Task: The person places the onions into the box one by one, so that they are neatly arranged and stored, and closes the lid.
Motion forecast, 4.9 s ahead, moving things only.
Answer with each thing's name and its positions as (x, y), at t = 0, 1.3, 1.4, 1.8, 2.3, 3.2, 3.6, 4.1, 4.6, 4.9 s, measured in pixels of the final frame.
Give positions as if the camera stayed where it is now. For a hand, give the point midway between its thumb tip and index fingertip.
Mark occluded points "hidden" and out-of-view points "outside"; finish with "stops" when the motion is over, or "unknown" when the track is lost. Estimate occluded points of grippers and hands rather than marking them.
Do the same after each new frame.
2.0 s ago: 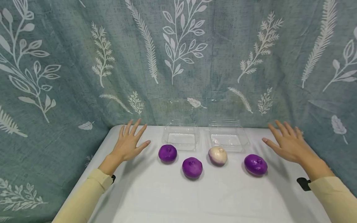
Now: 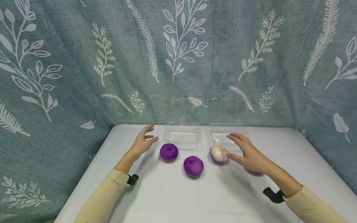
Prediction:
purple onion: (194, 166) (194, 166) (194, 166) (193, 166) (192, 166) (188, 144) (184, 134) (179, 131) (177, 134) (176, 135)
left hand: (161, 130) (167, 134) stops
right hand: (229, 143) (200, 157) (199, 157) (196, 159) (194, 160) (190, 140) (188, 129) (183, 127) (181, 130) (180, 130)

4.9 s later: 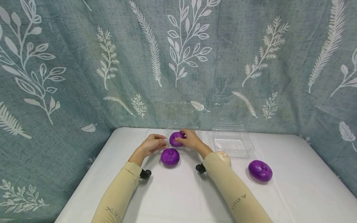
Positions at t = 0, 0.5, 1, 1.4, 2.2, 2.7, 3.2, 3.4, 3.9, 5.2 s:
purple onion: (170, 157) (170, 157) (170, 157) (170, 157) (170, 157) (170, 157) (170, 157) (170, 157) (169, 158) (184, 151)
right hand: (182, 134) (182, 134) (186, 132) (190, 136) (188, 148) (182, 153) (176, 154) (175, 155) (174, 155) (188, 146)

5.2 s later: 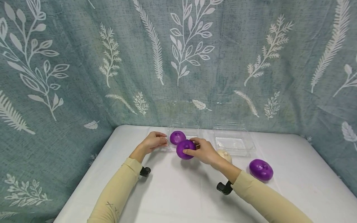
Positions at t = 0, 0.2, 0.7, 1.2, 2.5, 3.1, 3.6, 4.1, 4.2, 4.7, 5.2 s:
purple onion: (186, 149) (190, 146) (194, 136) (193, 135) (192, 138) stops
right hand: (190, 145) (194, 141) (198, 132) (195, 133) (196, 131) (204, 117) (204, 112) (206, 114) (206, 115) (205, 122) (206, 131)

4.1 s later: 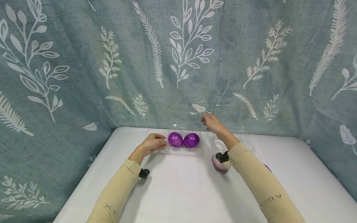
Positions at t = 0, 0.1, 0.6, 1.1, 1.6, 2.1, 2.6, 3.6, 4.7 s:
left hand: (171, 139) (171, 139) (171, 139) (171, 140) (170, 137) (170, 140) (170, 141) (167, 140) (185, 132)
right hand: (206, 116) (206, 117) (205, 124) (205, 133) (205, 140) (204, 142) (204, 142) (206, 140) (234, 145)

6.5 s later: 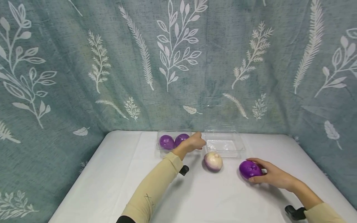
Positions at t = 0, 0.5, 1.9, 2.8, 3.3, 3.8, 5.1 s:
large purple onion: (250, 170) (251, 171) (247, 159) (225, 140) (219, 139) (216, 140) (215, 140)
right hand: (249, 166) (250, 166) (246, 156) (225, 138) (221, 137) stops

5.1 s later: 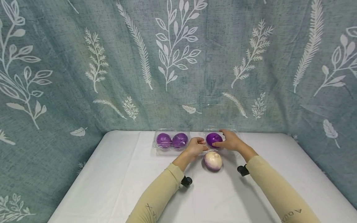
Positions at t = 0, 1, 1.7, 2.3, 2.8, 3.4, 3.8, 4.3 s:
white and purple onion: (213, 160) (213, 160) (213, 160) (213, 161) (213, 161) (215, 161) (223, 152) (232, 143)
right hand: (219, 136) (224, 140) (223, 151) (220, 155) (216, 156) (217, 157) (225, 148) (233, 139)

